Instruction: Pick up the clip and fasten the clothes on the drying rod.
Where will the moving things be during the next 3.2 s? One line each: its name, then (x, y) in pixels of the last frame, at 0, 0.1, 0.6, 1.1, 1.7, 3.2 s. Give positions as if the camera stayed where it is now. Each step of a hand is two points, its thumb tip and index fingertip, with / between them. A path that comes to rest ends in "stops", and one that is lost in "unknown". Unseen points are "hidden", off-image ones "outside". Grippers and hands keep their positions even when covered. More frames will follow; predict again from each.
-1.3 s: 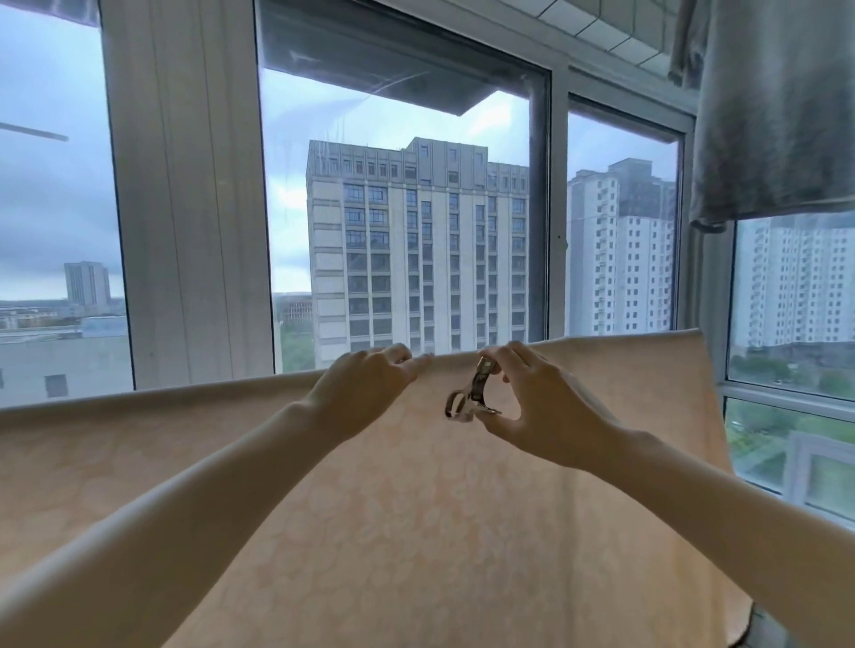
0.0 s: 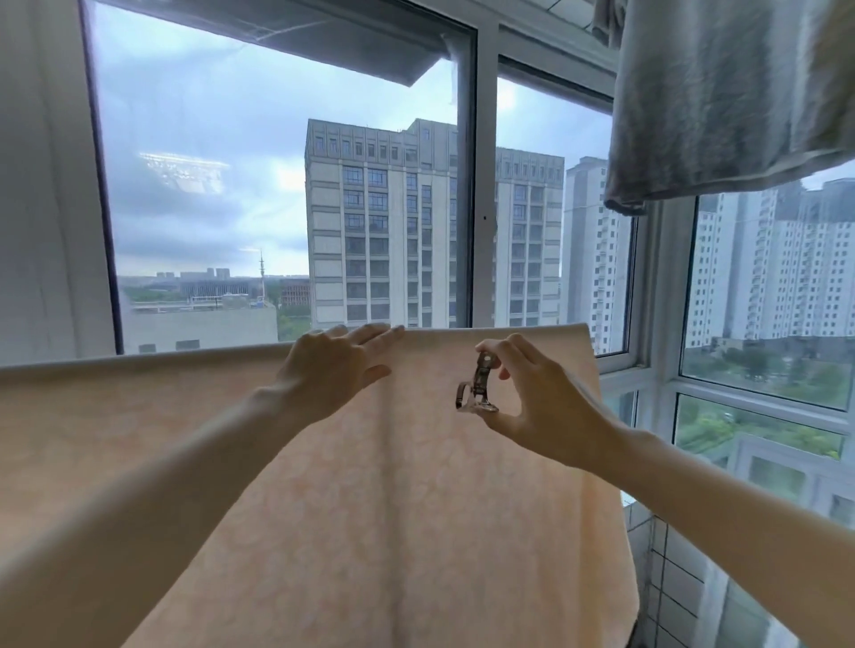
metal clothes clip: (476, 386) (497, 384) (533, 345) (513, 322) (499, 314) (489, 321)
left hand: (392, 364)/(403, 319) (402, 360)/(412, 316) (446, 342)/(440, 335) (454, 339)/(443, 335) (450, 337)/(440, 331) (446, 338)/(444, 332)
right hand: (468, 413)/(477, 350) (487, 410)/(496, 347) (524, 366)/(535, 307) (515, 333)/(516, 273) (504, 319)/(501, 277) (493, 334)/(489, 286)

